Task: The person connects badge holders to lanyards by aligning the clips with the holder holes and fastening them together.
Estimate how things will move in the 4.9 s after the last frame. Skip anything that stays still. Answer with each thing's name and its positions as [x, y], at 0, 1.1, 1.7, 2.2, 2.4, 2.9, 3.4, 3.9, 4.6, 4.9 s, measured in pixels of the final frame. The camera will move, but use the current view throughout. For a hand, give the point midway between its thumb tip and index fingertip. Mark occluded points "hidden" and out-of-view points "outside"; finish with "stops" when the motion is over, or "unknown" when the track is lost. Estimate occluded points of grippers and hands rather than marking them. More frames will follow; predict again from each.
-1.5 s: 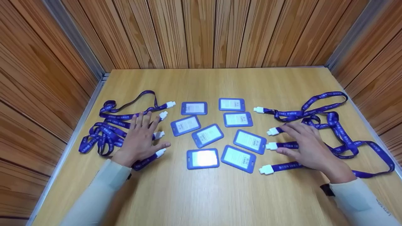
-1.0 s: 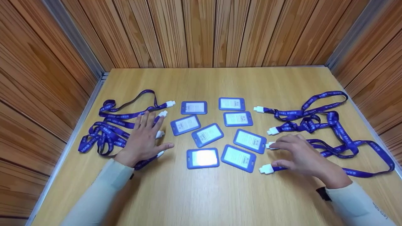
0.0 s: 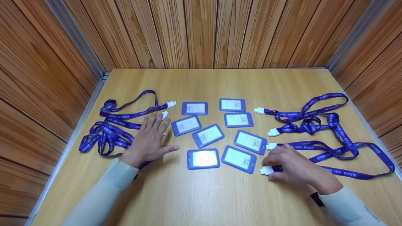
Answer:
left hand: [177, 133] [184, 135] [192, 138] [203, 143] [209, 147] [222, 156] [231, 159] [234, 156] stops
right hand: [266, 173] [268, 171] [269, 167] [269, 166] [269, 165] [269, 164] stops

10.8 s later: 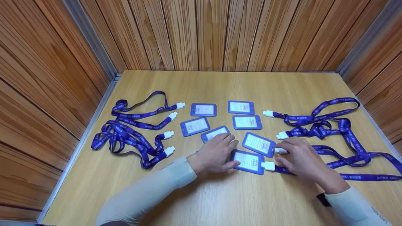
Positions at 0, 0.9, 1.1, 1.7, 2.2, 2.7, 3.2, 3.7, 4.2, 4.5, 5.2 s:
left hand: [242, 153] [238, 150] [237, 150] [237, 150] [238, 151] [242, 151] [246, 150] [250, 148] [255, 145] [256, 144] [259, 142]
right hand: [278, 154] [284, 151] [283, 150] [282, 151] [283, 151] [284, 151] [286, 151] stops

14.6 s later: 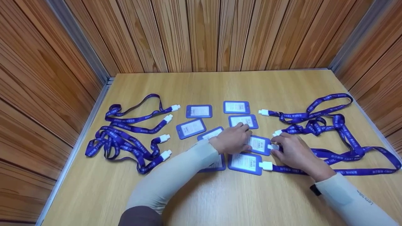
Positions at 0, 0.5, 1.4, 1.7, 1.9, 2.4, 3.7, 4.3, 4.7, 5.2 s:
left hand: [255, 141] [253, 139] [247, 138] [245, 138] [244, 138] [245, 138] [243, 130] [243, 124] stops
right hand: [273, 146] [276, 144] [278, 138] [280, 137] [281, 136] [281, 135] [281, 136] [279, 134] stops

